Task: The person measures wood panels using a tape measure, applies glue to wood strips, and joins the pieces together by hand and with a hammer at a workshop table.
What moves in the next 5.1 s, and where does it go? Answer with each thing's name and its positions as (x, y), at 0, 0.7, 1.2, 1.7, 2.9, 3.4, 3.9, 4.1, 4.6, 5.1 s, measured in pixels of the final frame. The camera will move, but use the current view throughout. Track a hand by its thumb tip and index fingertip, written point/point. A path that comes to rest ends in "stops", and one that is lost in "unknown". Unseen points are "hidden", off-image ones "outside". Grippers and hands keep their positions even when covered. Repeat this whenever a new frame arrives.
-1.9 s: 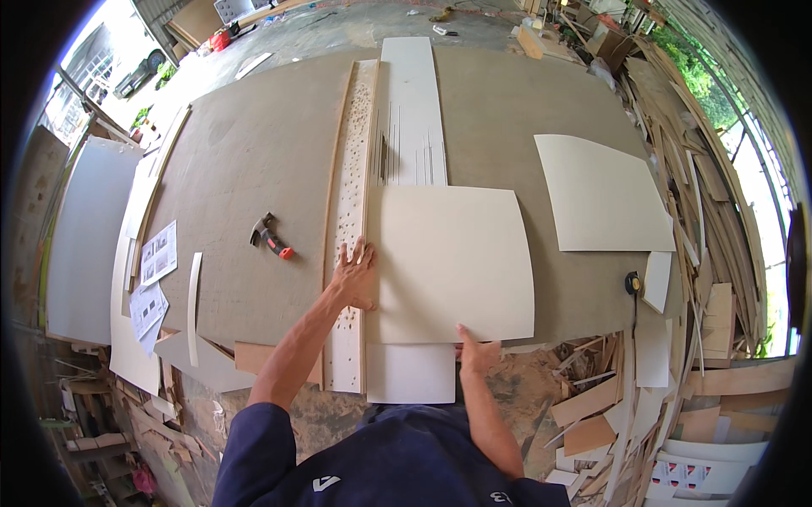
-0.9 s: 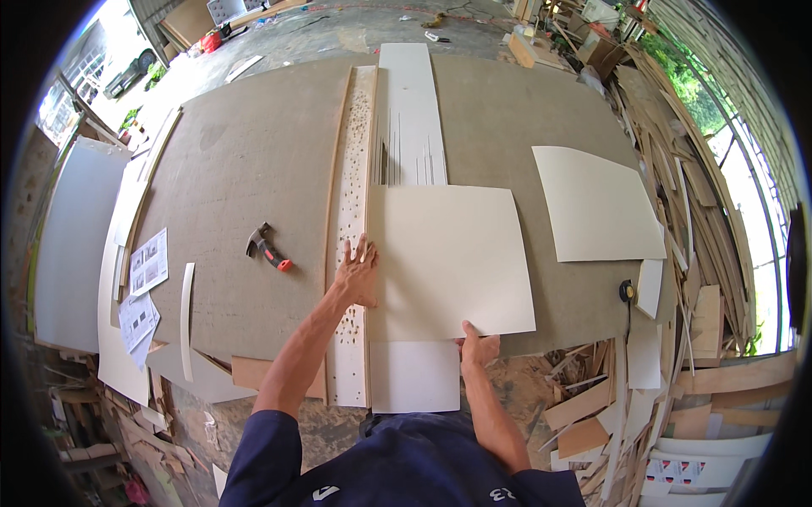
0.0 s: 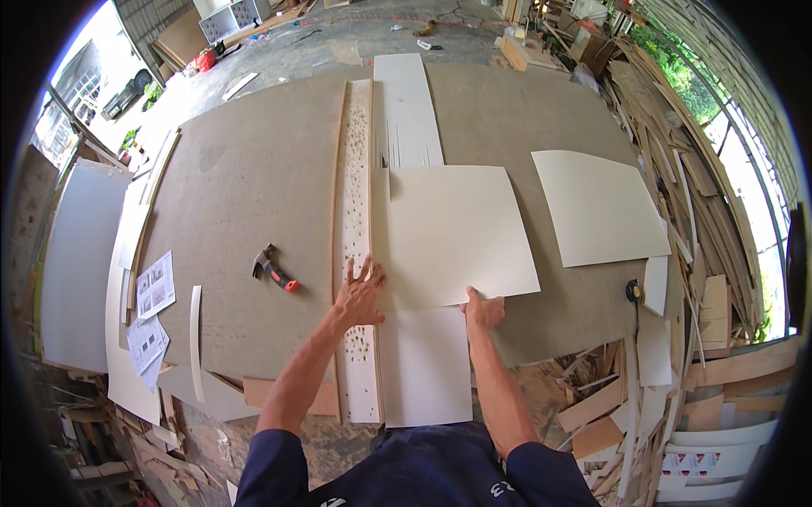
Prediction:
rectangular cream laminate sheet: (458, 234) (456, 206) (452, 187) (451, 172) (488, 166) (494, 168) (493, 169) (493, 168) (501, 276) (452, 308)
cream laminate strip: hidden hidden hidden (381, 172) (379, 143) (379, 129) (369, 93) (290, 103) (277, 199) (275, 217)
left hand: (379, 315)/(383, 277) (377, 280)/(379, 248) (375, 258)/(376, 228) (374, 241)/(375, 214) (375, 198)/(376, 174) (387, 157)/(372, 137) (340, 126)/(337, 123) (284, 148)/(276, 141) (275, 247)/(266, 241) (397, 322)/(397, 291)
right hand: (470, 287)/(483, 297) (465, 257)/(480, 268) (462, 236)/(476, 247) (461, 218)/(473, 231) (497, 207)/(507, 217) (502, 210)/(513, 220) (503, 209)/(510, 218) (508, 209)/(510, 214) (527, 339)/(531, 333) (468, 374)/(468, 371)

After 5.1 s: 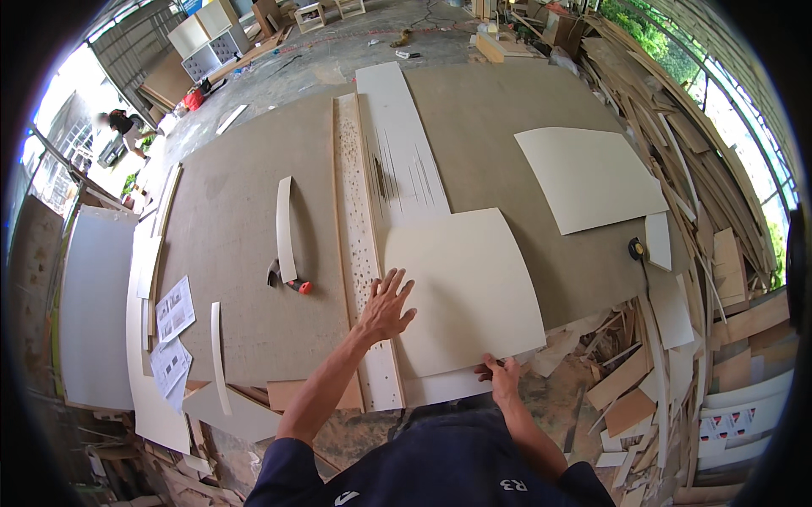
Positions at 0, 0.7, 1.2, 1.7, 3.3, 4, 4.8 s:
rectangular cream laminate sheet: (462, 292) (460, 284) (460, 282) (459, 271) (444, 216) (441, 190) (434, 160)
left hand: (410, 311)/(406, 281) (399, 322)/(390, 268) (399, 321)/(389, 267) (394, 312)/(387, 258) (386, 277)/(389, 247) (385, 268)/(385, 238) (380, 231)/(378, 206)
right hand: (487, 353)/(486, 352) (481, 347)/(484, 347) (481, 344)/(483, 349) (479, 333)/(481, 341) (465, 271)/(471, 279) (456, 240)/(471, 245) (447, 205)/(457, 210)

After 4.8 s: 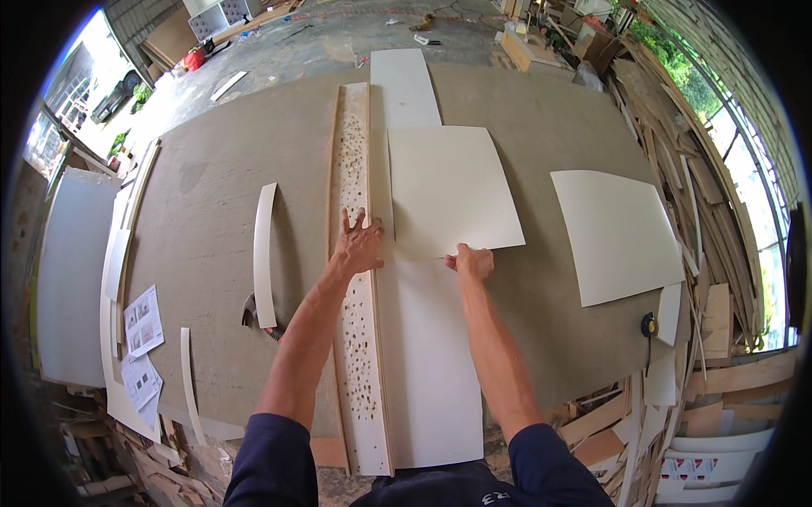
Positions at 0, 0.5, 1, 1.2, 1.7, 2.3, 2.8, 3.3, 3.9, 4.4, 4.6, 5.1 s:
rectangular cream laminate sheet: (453, 188) (451, 173) (514, 197) (515, 196) (513, 195) (510, 196) (518, 201) (524, 301) (524, 330) stops
cream laminate strip with gray back: hidden (381, 177) (379, 160) (375, 142) (374, 141) (298, 123) (231, 245) (218, 248) stops
left hand: (378, 267)/(378, 233) (375, 251)/(377, 218) (372, 222)/(371, 196) (368, 204)/(371, 179) (385, 164)/(362, 153) (282, 149)/(277, 144) (261, 298)/(258, 287) (287, 351)/(278, 339) (420, 430)/(418, 416) (414, 435)/(406, 422) (430, 427)/(418, 413) (426, 429)/(416, 419)
right hand: (460, 245)/(470, 251) (457, 226)/(462, 232) (520, 251)/(522, 257) (520, 251)/(521, 257) (515, 251)/(519, 258) (512, 249)/(515, 253) (522, 253)/(521, 256) (524, 362)/(523, 362) (595, 388)/(589, 389) (651, 340)/(643, 342) (654, 340)/(650, 341) (627, 360)/(626, 359)

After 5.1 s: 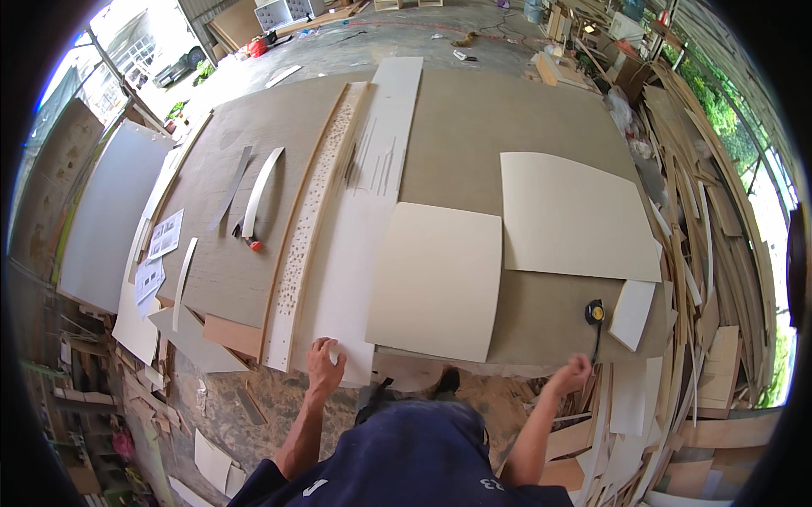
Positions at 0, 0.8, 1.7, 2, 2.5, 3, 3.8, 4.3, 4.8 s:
rectangular cream laminate sheet: (438, 280) (509, 277) (498, 281) stops
left hand: (342, 356)/(336, 343) (312, 346)/(301, 323) (317, 347)/(295, 317) (317, 347)/(295, 317) unknown
right hand: (576, 356)/(579, 357) (570, 318)/(587, 314) (377, 356)/(396, 340) (383, 355)/(398, 342) (381, 355)/(399, 339) (389, 352)/(398, 340) (382, 351)/(399, 340) stops

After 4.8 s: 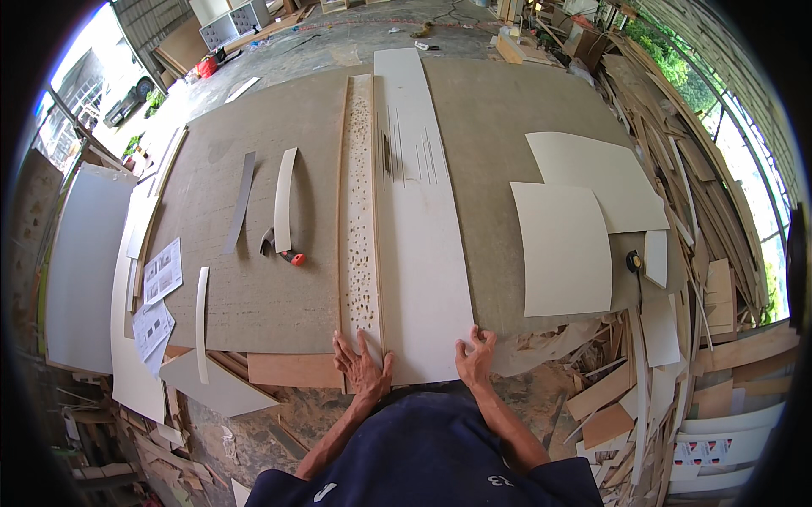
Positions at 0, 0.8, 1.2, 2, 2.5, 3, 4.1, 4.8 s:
long white board with saw cuts: (419, 196) (418, 197) (418, 196) (417, 197) (418, 196) (416, 197) (439, 194) (468, 184)
right hand: (459, 342)/(473, 327) (459, 343)/(473, 327) (458, 343)/(473, 327) (458, 344)/(475, 327) (458, 344)/(475, 326) (458, 343)/(476, 326) (499, 319)/(504, 334) (505, 319)/(507, 324)

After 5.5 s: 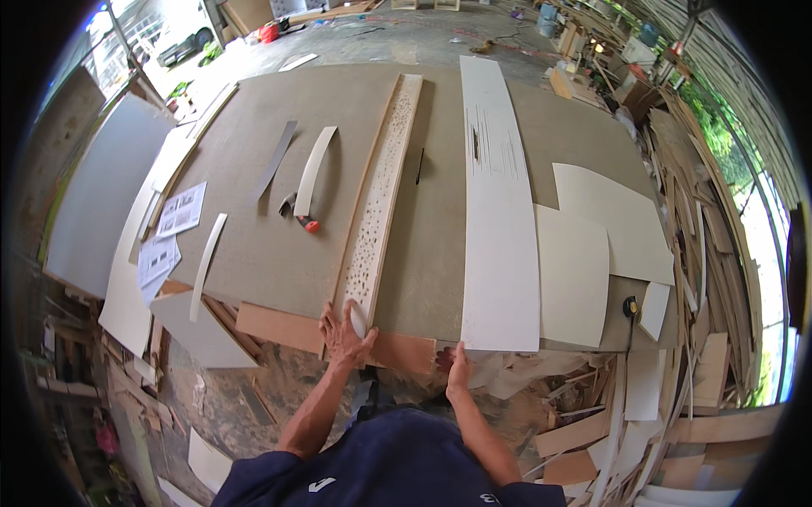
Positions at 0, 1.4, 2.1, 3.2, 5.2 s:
claw hammer with black and red handle: (299, 217) (258, 209) (340, 250) (377, 303) (343, 287)
long wooden guide fence with holes: (378, 196) (326, 187) (341, 199) (345, 204) (325, 215)
left hand: (374, 334)/(347, 300) (265, 229)/(259, 231) (319, 274)/(318, 261) (338, 312)/(342, 286) (304, 327)/(312, 302)
right hand: (456, 342)/(445, 348) (300, 327)/(315, 331) (349, 249)/(344, 251) (375, 298)/(384, 306) (352, 283)/(358, 289)

